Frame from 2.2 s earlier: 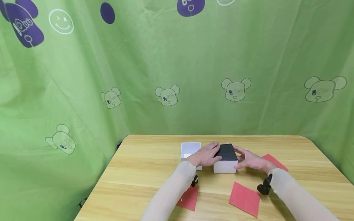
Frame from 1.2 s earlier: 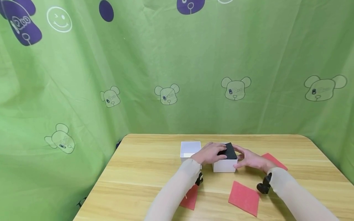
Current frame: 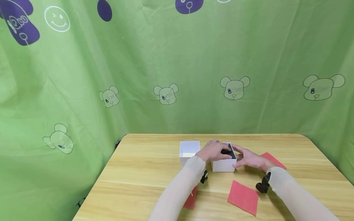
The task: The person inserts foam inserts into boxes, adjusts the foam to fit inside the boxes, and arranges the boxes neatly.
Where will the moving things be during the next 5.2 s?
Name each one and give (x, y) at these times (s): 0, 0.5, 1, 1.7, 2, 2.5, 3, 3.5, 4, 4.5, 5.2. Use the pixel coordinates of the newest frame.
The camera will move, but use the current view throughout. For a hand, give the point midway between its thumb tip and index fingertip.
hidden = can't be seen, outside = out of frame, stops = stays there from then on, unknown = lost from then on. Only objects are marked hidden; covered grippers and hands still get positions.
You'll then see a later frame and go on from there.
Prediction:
black foam square: (228, 152) (228, 153) (226, 153) (224, 153) (223, 153) (218, 155) stops
red foam square: (273, 161) (273, 161) (273, 161) (273, 161) (273, 161) (273, 161) (273, 161) (273, 161) (261, 164) stops
left hand: (239, 153) (239, 155) (232, 152) (228, 152) (228, 152) (215, 145) (197, 145) (192, 147) stops
right hand: (239, 153) (239, 153) (239, 154) (239, 153) (239, 153) (239, 153) (244, 155) (261, 163) (270, 166) (273, 164) (273, 165)

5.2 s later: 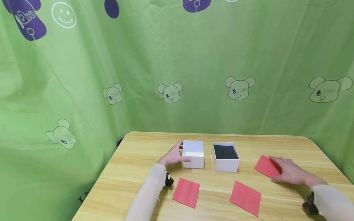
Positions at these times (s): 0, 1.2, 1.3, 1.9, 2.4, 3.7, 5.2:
red foam square: (268, 166) (266, 161) (263, 159) (239, 151) (220, 146) (196, 147) (192, 149)
right hand: (277, 167) (273, 160) (269, 158) (248, 149) (230, 145) (207, 147) (202, 149)

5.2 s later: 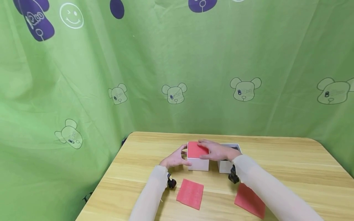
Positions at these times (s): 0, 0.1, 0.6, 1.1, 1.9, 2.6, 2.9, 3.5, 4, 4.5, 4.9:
right hand: (206, 150) (206, 150) (207, 150) (212, 151) stops

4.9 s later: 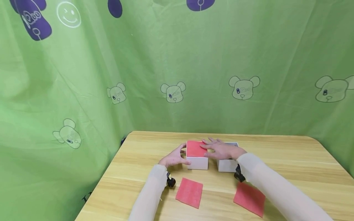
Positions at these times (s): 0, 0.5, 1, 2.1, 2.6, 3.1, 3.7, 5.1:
right hand: (210, 150) (212, 149) (210, 149) (201, 150) (200, 150) (199, 151) (206, 151) (211, 153)

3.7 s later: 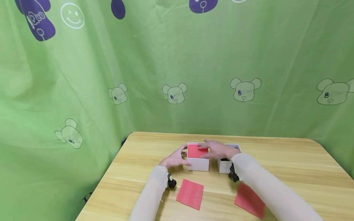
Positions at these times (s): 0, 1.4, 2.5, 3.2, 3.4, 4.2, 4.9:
red foam square: (249, 201) (249, 201) (249, 201) (246, 198) (246, 198) (245, 195) (238, 187)
right hand: (207, 152) (212, 154) (244, 170) (250, 194) (250, 194) (252, 193) (244, 184)

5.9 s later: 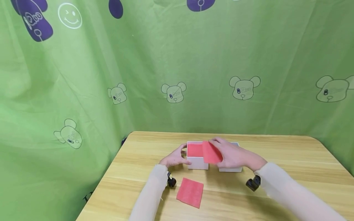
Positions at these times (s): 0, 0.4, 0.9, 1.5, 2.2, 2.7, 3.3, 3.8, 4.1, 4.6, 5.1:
red foam square: (212, 153) (205, 146) (199, 147) (195, 148) stops
right hand: (220, 151) (213, 145) (208, 146) (205, 147) (203, 148) (202, 150) (206, 150) (210, 149) (210, 150) (214, 151) (214, 152)

